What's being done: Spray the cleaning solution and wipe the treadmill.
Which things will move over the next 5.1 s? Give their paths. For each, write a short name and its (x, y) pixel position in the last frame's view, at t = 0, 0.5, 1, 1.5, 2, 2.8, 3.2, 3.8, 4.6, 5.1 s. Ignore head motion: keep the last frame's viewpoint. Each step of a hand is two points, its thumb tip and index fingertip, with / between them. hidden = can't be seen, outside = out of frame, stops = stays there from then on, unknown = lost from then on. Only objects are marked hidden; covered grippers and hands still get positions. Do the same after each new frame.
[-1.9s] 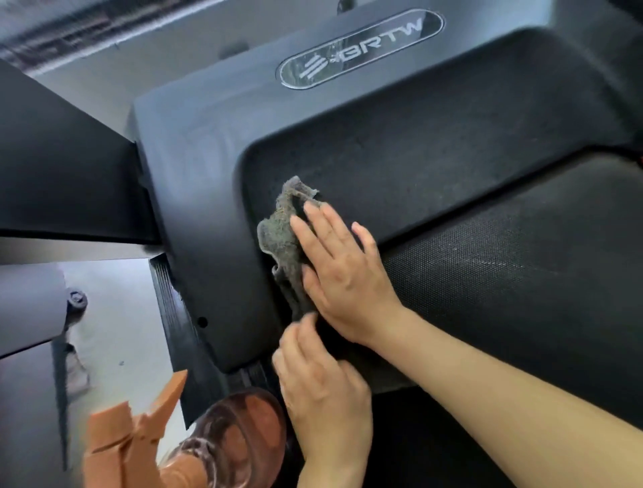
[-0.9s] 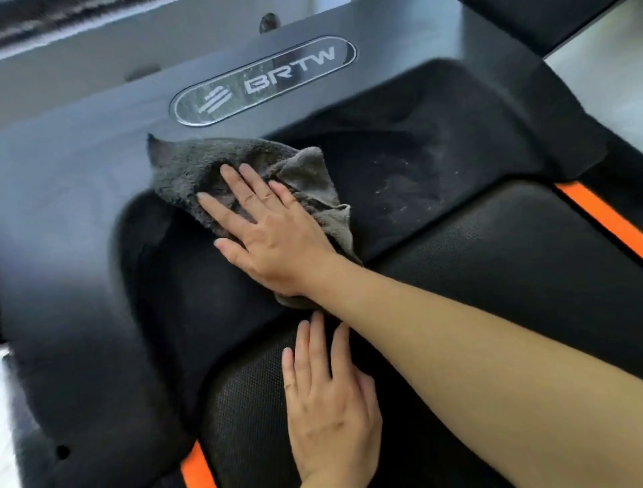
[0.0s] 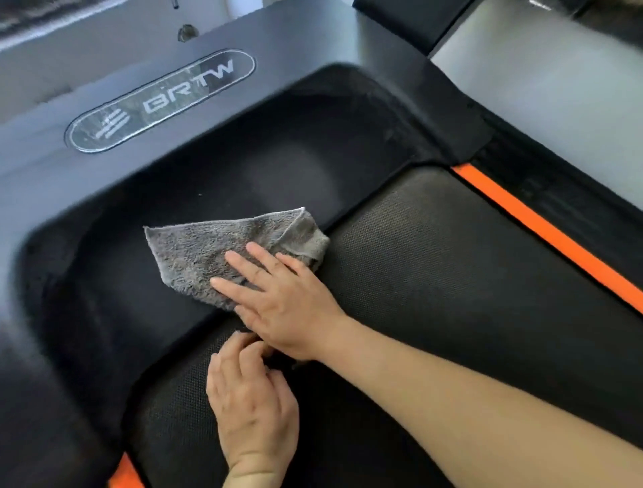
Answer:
gray cleaning cloth: (236, 252) (271, 323) (333, 401) (366, 419) (355, 348) (350, 374) (213, 239) (329, 146) (454, 188) (499, 236)
left hand: (266, 370)/(262, 348) (245, 374)/(232, 332) (297, 406)/(299, 426) (303, 386)/(294, 385) (293, 329)/(321, 327) (372, 418)/(379, 379) (207, 251)/(166, 225) (308, 167)/(306, 136) (445, 206)/(434, 192) (465, 232)/(493, 209)
right hand: (241, 306)/(223, 279) (268, 360)/(278, 350) (351, 370)/(357, 361) (391, 348)/(378, 371) (465, 325)/(471, 330) (457, 323)/(446, 311) (416, 310)/(413, 301) (409, 307)/(407, 297) stops

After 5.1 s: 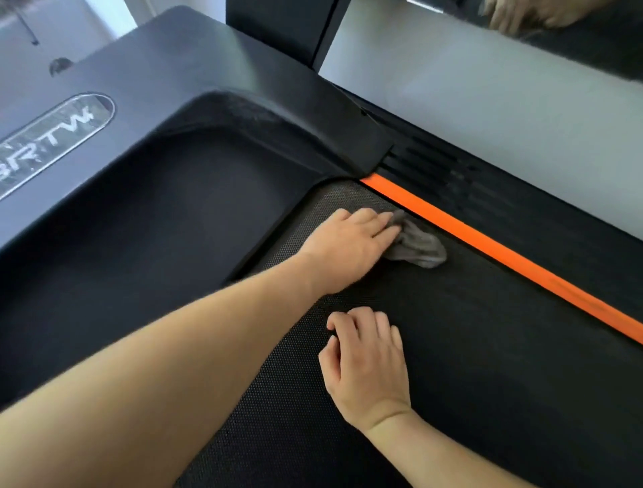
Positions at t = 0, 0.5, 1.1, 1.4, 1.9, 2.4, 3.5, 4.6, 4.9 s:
gray cleaning cloth: (410, 241) (381, 292) outside outside (471, 389) outside (278, 355) (532, 348) (288, 419)
left hand: (377, 244)/(400, 215) (331, 309)/(359, 293) (371, 484)/(370, 427) outside (311, 471)/(308, 437) outside outside (362, 454)/(365, 405) (372, 480)/(361, 415)
right hand: (332, 340)/(333, 327) (342, 346)/(341, 353) (402, 478)/(386, 435) outside (595, 434)/outside outside (216, 449)/(210, 388) (530, 343)/(560, 317) outside/(259, 466)

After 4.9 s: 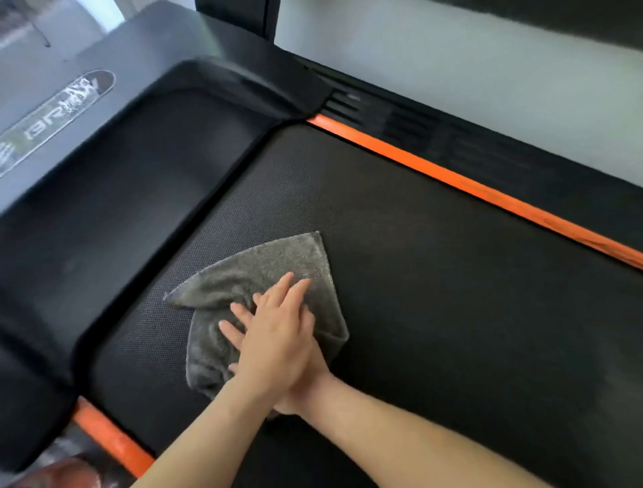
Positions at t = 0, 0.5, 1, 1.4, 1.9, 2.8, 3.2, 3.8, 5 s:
gray cleaning cloth: (259, 297) (458, 327) (323, 367) (425, 341) (404, 361) (235, 409) (383, 338) (427, 391) (427, 391)
clear spray bottle with orange trigger: (60, 476) (60, 476) (60, 476) (60, 476) (60, 476) (11, 476) (266, 462) outside outside
left hand: (308, 304)/(307, 278) (331, 372)/(336, 335) (356, 411)/(347, 368) (379, 402)/(357, 363) (282, 481)/(260, 442) outside outside/(260, 481) outside outside
right hand: (256, 348)/(238, 326) (397, 329)/(417, 291) (347, 431)/(330, 373) (380, 390)/(373, 342) (405, 387)/(399, 337) outside/(191, 470) (372, 390)/(364, 322) (518, 442)/(521, 475) outside

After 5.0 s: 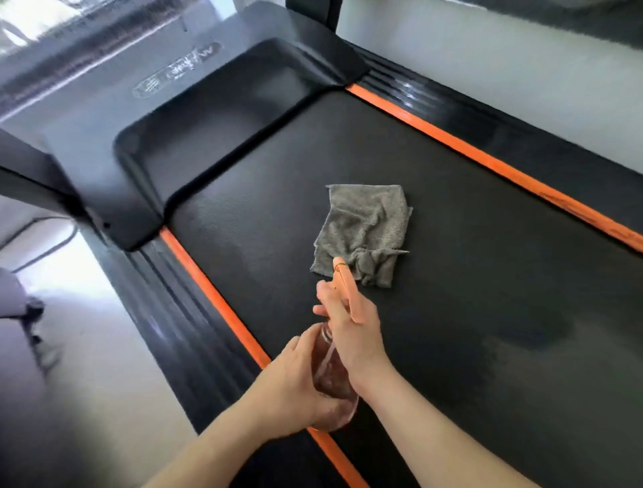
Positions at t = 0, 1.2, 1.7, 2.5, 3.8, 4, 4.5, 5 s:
gray cleaning cloth: (362, 233) (331, 288) (373, 347) (367, 318) (416, 336) (546, 288) (521, 299) (482, 256)
clear spray bottle with orange trigger: (335, 352) (167, 285) stops
left hand: (357, 404)/(344, 330) (260, 357)/(274, 338) (354, 403)/(342, 346) (365, 348)/(351, 311) (442, 357)/(435, 326) (463, 369)/(459, 340) (502, 335)/(492, 311) (480, 306)/(486, 268)
right hand: (319, 284)/(315, 284) (318, 306)/(304, 293) (413, 378)/(399, 357) (387, 332)/(387, 293) (428, 366)/(418, 325) (545, 291)/(555, 265) (529, 297)/(527, 266) (487, 257)/(488, 228)

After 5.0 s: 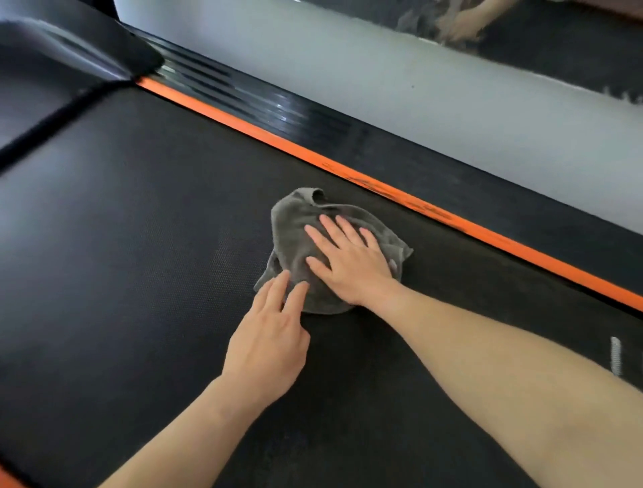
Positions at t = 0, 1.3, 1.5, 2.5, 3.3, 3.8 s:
gray cleaning cloth: (327, 252) (139, 322) (230, 300) (377, 385) (238, 484) (262, 461)
left hand: (303, 317)/(304, 271) (135, 382)/(145, 333) (170, 393)/(172, 339) (276, 468)/(279, 404) outside/(240, 451) outside/(198, 452)
right hand: (316, 255)/(316, 223) (112, 392)/(91, 355) (220, 305)/(222, 263) (306, 453)/(315, 394) outside outside/(216, 487)

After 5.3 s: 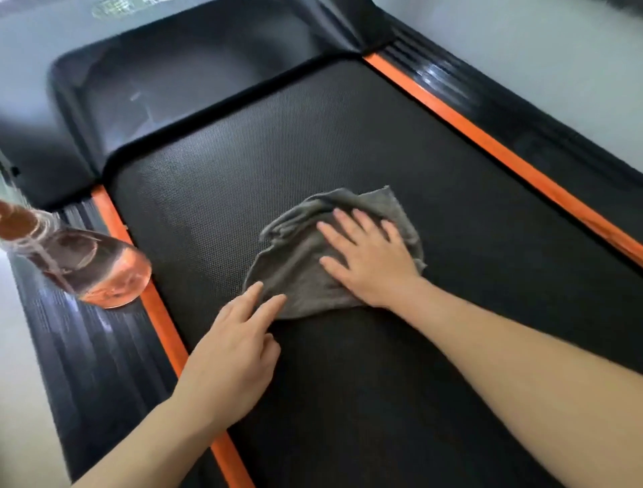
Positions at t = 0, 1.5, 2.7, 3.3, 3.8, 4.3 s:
gray cleaning cloth: (332, 254) (360, 238) (449, 230) (368, 336) (389, 438) (476, 487)
left hand: (268, 336)/(283, 296) (224, 356)/(220, 354) (268, 332)/(274, 304) (281, 413)/(289, 377) (362, 469)/(369, 419) outside/(364, 447)
right hand: (332, 260)/(329, 225) (473, 263)/(480, 251) (421, 218)/(427, 192) (375, 351)/(368, 314) (336, 482)/(329, 436) outside/(377, 483)

